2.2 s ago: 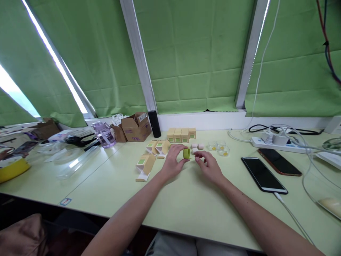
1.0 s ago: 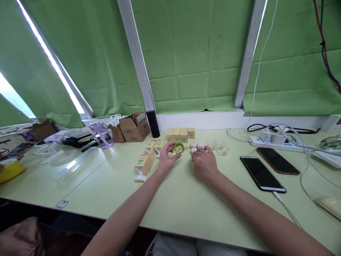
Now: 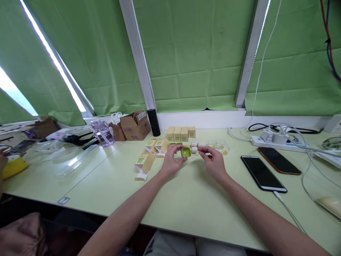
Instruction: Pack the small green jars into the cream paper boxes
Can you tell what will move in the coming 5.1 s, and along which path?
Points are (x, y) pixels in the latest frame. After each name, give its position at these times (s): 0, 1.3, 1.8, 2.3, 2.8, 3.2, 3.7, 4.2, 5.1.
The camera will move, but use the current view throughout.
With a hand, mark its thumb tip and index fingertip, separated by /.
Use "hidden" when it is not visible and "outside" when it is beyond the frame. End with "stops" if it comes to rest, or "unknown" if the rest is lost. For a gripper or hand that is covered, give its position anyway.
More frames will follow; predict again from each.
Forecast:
green square cap: (186, 152) (188, 154) (190, 156) (190, 158) (190, 159) (191, 159) (191, 159) (190, 158) (193, 154)
small cream loop handle: (201, 152) (198, 150) (193, 155) hidden hidden hidden hidden hidden hidden
left hand: (185, 158)/(184, 148) (189, 161)/(187, 149) (191, 163)/(190, 152) (192, 164)/(192, 153) (192, 165)/(193, 153) (192, 165)/(193, 153) (192, 166)/(193, 153) (190, 163)/(192, 152) (188, 156)/(189, 151)
right hand: (200, 151)/(198, 151) (197, 152)/(199, 151) (197, 156)/(193, 155) (197, 157)/(194, 157) (197, 157)/(195, 159) (197, 157)/(194, 160) (197, 158)/(193, 161) (198, 159)/(192, 157) (198, 158)/(194, 146)

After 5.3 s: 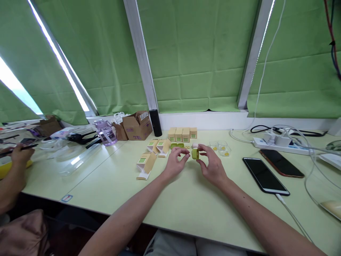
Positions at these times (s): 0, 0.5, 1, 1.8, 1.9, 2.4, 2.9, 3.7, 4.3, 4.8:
left hand: (188, 155)/(189, 154) (190, 157)/(190, 159) (189, 157)/(189, 159) (189, 156)/(188, 160) (189, 156)/(188, 160) (187, 154)/(187, 159) (182, 154)/(183, 149) (191, 161)/(192, 151) stops
right hand: (199, 159)/(198, 145) (198, 161)/(194, 149) (198, 161)/(193, 152) (198, 160)/(194, 152) (198, 160)/(194, 152) (199, 160)/(195, 150) (200, 160)/(195, 149) (198, 161)/(191, 155) (198, 160)/(189, 155) (198, 160)/(191, 157)

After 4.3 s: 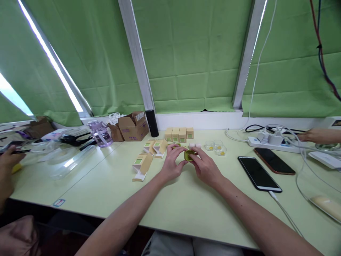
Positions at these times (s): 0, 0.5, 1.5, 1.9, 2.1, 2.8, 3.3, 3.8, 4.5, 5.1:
green square cap: (189, 155) (188, 155) (188, 155) (189, 155) (190, 154) (193, 151) (191, 157) (189, 157) (180, 152) (180, 151)
small cream loop handle: hidden hidden hidden hidden hidden (189, 147) (187, 159) (185, 158) hidden hidden
left hand: (187, 160)/(188, 150) (187, 160)/(188, 150) (187, 160)/(188, 150) (187, 160)/(187, 149) (185, 159)/(186, 149) (184, 160)/(187, 149) (186, 162)/(192, 151) (187, 161)/(190, 152) (182, 158)/(178, 148) (182, 158)/(178, 147)
right hand: (194, 160)/(186, 155) (194, 160)/(188, 157) (194, 160)/(186, 157) (194, 159)/(188, 154) (194, 159)/(188, 155) (197, 150)/(196, 152) (195, 151)/(194, 157) (196, 151)/(195, 156) (198, 154)/(193, 148) (194, 150)/(193, 147)

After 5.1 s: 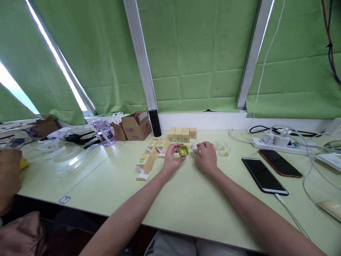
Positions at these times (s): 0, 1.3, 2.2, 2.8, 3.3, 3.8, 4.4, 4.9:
green square cap: (183, 151) (185, 152) (187, 153) stops
left hand: (186, 158)/(181, 147) (187, 159)/(183, 148) (187, 160)/(187, 148) (190, 161)/(190, 150) (191, 163)/(192, 151) (192, 162)/(192, 150) (195, 159)/(192, 145) (194, 158)/(194, 148)
right hand: (197, 150)/(196, 147) (198, 155)/(201, 149) (195, 152)/(195, 149) (193, 154)/(193, 153) (193, 153)/(192, 154) (194, 152)/(192, 154) (195, 151)/(193, 152) (194, 152)/(194, 155)

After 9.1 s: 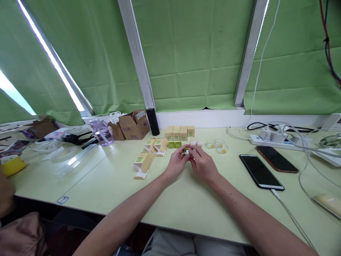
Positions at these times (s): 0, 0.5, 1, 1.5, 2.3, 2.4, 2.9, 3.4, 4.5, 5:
green square cap: (185, 151) (186, 151) (188, 151) (190, 147) (187, 151) (187, 150) (184, 149) (182, 148) (179, 147) (182, 147)
small cream loop handle: hidden hidden hidden (187, 150) (184, 152) (184, 151) (180, 149) (179, 147) (175, 145) (176, 145)
pinkish-white round insert: (187, 152) (189, 153) (189, 151) (194, 147) hidden hidden hidden hidden hidden hidden
clear jar with yellow label: (222, 149) (222, 149) (222, 149) (222, 149) (222, 149) (222, 149) (221, 149) (220, 149) (194, 148) (190, 152)
left hand: (191, 154)/(190, 146) (190, 154)/(190, 145) (189, 153)/(188, 144) (186, 156)/(184, 144) (189, 156)/(187, 146) (189, 155)/(187, 146) (186, 149)/(184, 147) (183, 146)/(183, 150) (179, 146)/(181, 148) (181, 148)/(182, 145)
right hand: (192, 156)/(187, 152) (191, 156)/(188, 146) (193, 156)/(190, 147) (192, 150)/(196, 144) (192, 150)/(192, 152) (192, 149)/(192, 153) (211, 148)/(210, 145) (221, 151)/(225, 147) (194, 150)/(198, 144) (189, 158)/(191, 149)

